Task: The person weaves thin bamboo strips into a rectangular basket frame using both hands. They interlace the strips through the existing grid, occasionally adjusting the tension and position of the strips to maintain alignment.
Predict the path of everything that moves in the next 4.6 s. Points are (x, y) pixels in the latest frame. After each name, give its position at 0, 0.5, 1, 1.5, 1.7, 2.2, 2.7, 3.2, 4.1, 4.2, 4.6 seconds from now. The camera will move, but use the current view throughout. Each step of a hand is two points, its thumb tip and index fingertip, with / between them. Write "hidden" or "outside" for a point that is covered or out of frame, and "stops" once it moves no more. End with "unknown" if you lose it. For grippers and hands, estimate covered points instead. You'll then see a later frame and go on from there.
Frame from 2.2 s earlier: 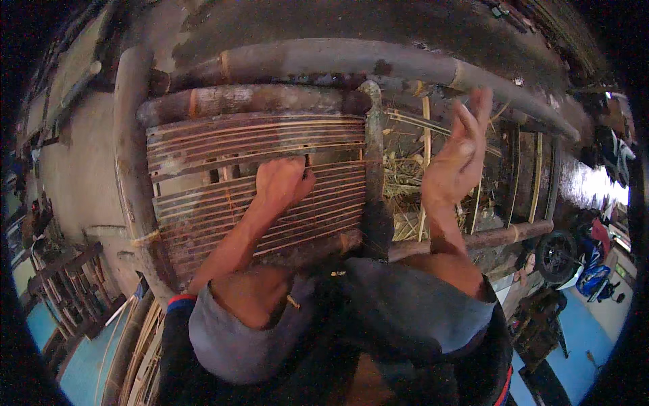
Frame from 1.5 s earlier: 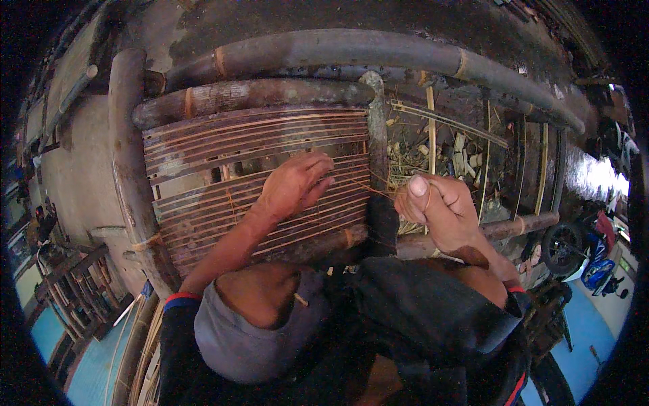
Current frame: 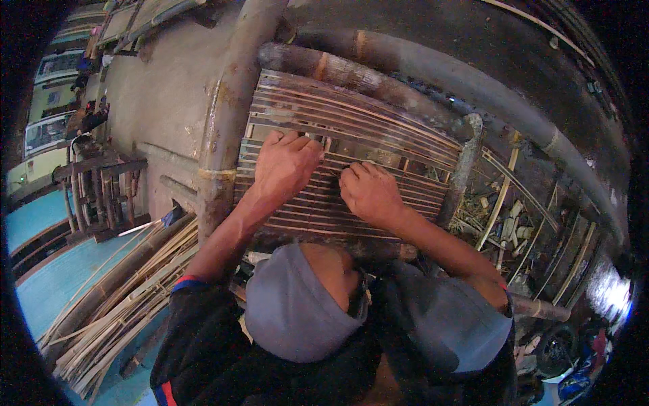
thin bamboo binding strip: (333, 160) (423, 103) (321, 153) (326, 152) (336, 150) (334, 152) (326, 160) (360, 142) (401, 182) (400, 183) (403, 195)
left hand: (319, 155)/(314, 153) (324, 145)/(311, 146) (317, 142)/(295, 153) (330, 141)/(305, 150) (334, 146)/(314, 147) (322, 149)/(311, 149) (314, 166)/(318, 158) (319, 162)/(317, 150) (347, 173)/(348, 154) (351, 177)/(349, 163) (346, 178)/(338, 173)
right hand: (336, 187)/(346, 178) (462, 95)/(467, 93) (318, 157)/(316, 157) (321, 146)/(311, 153) (339, 158)/(343, 156) (341, 154)/(344, 167) (333, 164)/(340, 155) (414, 140)/(407, 97) (490, 189)/(484, 228) (481, 191)/(475, 223) (502, 193)/(490, 233)

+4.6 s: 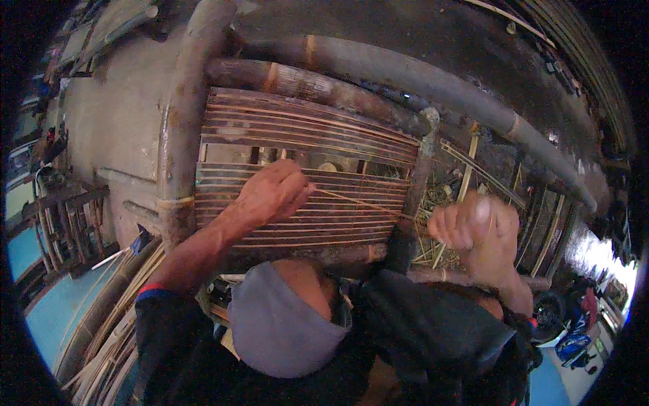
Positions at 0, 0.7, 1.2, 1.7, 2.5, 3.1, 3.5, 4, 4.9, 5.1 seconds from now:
thin bamboo binding strip: (365, 204) (373, 186) (379, 163) (380, 161) (378, 202) (388, 110) (305, 153) (290, 155) (297, 154) (291, 158)
long flat bamboo slat: hidden (335, 166) (322, 164) (328, 166) (340, 169) (340, 169) hidden hidden hidden hidden
left hand: (307, 190)/(299, 186) (276, 163)/(281, 148) (280, 164)/(270, 158) (277, 165)/(268, 158) (266, 163)/(266, 158) (274, 156)/(264, 155) (280, 151)/(274, 151) (291, 147)/(272, 153) (282, 155)/(271, 154) (277, 154)/(268, 156)
right hand: (466, 194)/(457, 232) (393, 177)/(396, 175) (494, 156)/(478, 164) (487, 133)/(471, 141) (388, 187)/(390, 175) (457, 120)/(466, 99) (328, 174)/(328, 152) (286, 155)/(284, 159) (312, 165)/(322, 156) (302, 162)/(305, 163)

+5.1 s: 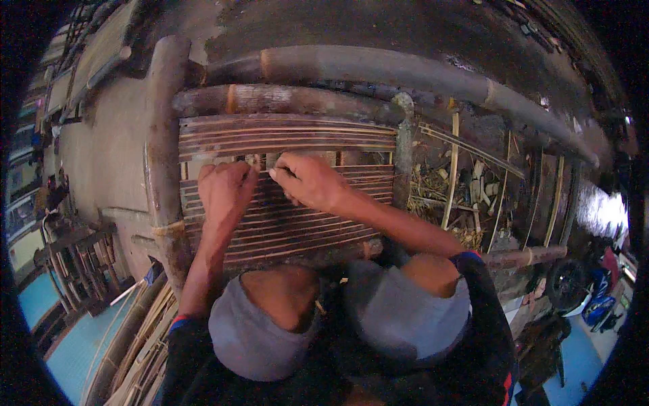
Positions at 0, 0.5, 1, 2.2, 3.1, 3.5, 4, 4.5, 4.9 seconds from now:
thin bamboo binding strip: (265, 171) (259, 181) (267, 192) (284, 185) (231, 190) (273, 132) hidden hidden hidden
thin bamboo binding strip: hidden hidden hidden hidden hidden hidden hidden (372, 179) (344, 192)
left hand: (253, 170)/(245, 173) (249, 184)/(253, 176) (248, 181)/(250, 173) (260, 181)/(248, 180) (256, 182)/(255, 184) (256, 177)/(254, 171) (322, 198)/(325, 183) (335, 170)/(324, 170) (341, 170)/(327, 168)
right hand: (274, 173)/(279, 173) (263, 185)/(264, 182) (283, 212)/(295, 210) (309, 204)/(300, 196) (208, 223)/(226, 215) (290, 96)/(298, 113) (421, 90)/(417, 94) (376, 173)/(373, 161) (351, 212)/(352, 201)

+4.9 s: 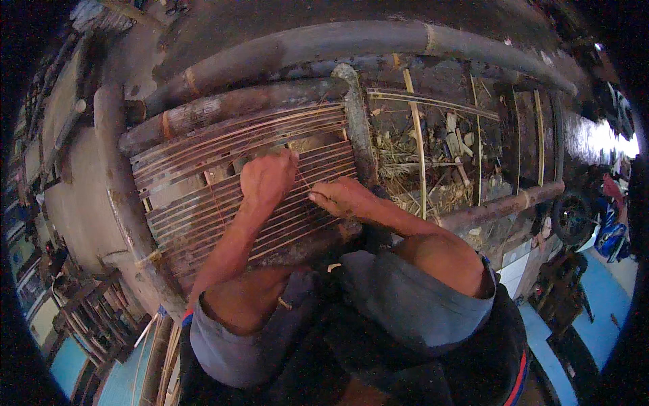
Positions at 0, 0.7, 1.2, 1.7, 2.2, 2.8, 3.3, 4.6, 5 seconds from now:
thin bamboo binding strip: (303, 180) (294, 154) (298, 154) (307, 149) (300, 154) (296, 164) (310, 144) (350, 182) (337, 168)
left hand: (293, 159)/(281, 161) (285, 153)/(278, 158) (302, 139)/(282, 152) (298, 151)/(285, 162) (293, 158)/(287, 159) (289, 167)/(290, 157) (284, 164)/(277, 161) (320, 173)/(315, 166) (296, 165)/(293, 141)
right hand: (316, 198)/(315, 187) (298, 160)/(294, 150) (295, 142)/(300, 153) (320, 148)/(326, 141) (302, 150)/(301, 156) (297, 165)/(296, 167) (337, 124)/(324, 104) (391, 166)/(404, 198) (396, 142)/(404, 181)

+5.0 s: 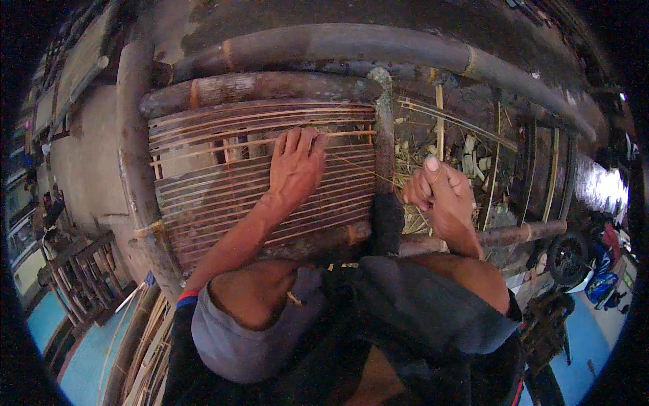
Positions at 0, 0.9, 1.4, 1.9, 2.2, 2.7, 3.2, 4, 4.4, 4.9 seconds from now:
thin bamboo binding strip: (365, 170) (365, 172) (353, 166) (359, 109) (329, 106) (305, 105) (307, 104) (310, 139) (314, 143) (316, 143)
long flat bamboo slat: (259, 143) (254, 152) (248, 153) (249, 154) (249, 154) hidden hidden hidden hidden hidden
left hand: (317, 158)/(318, 134) (300, 149)/(297, 148) (308, 149)/(305, 150) (321, 148)/(306, 152) (308, 136)/(296, 143) (311, 137)/(293, 149) (311, 139)/(295, 147) (311, 138)/(301, 139) (319, 133)/(292, 147) (320, 132)/(299, 143)
right hand: (427, 155)/(426, 194) (425, 161)/(427, 195) (445, 147)/(440, 184) (445, 88)/(437, 86) (382, 138)/(378, 121) (401, 135)/(410, 137) (387, 133)/(396, 137) (325, 148)/(326, 139) (309, 137)/(308, 146) (314, 130)/(309, 145)

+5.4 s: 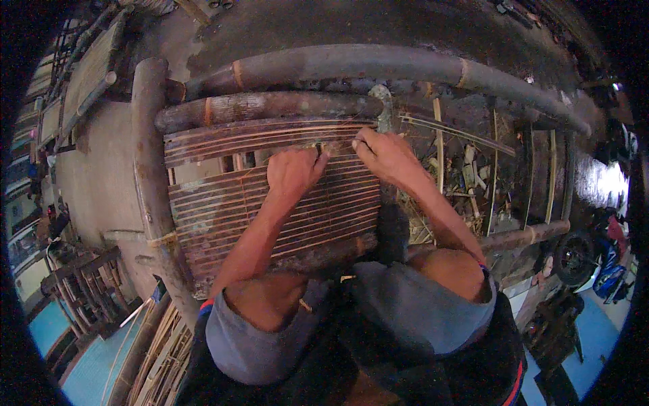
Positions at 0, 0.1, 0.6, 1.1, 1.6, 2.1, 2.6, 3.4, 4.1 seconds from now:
thin bamboo binding strip: (340, 142) (336, 147) (325, 165) (340, 177) (360, 182) (364, 172) (377, 187) (348, 185) hidden
left hand: (323, 155)/(310, 159) (327, 157)/(315, 160) (319, 165)/(319, 161) (320, 165)/(311, 162) (320, 166)/(307, 166) (334, 167)/(327, 158) (352, 177)/(339, 175) (315, 170)/(306, 167) (319, 188)/(318, 180)
right hand: (355, 146)/(358, 143) (350, 152)/(351, 154) (330, 169)/(329, 161) (354, 187)/(361, 198) (397, 195)/(392, 209) (411, 156)/(416, 177) (409, 184)/(415, 200) (363, 195)/(367, 193) (386, 159)/(385, 157)

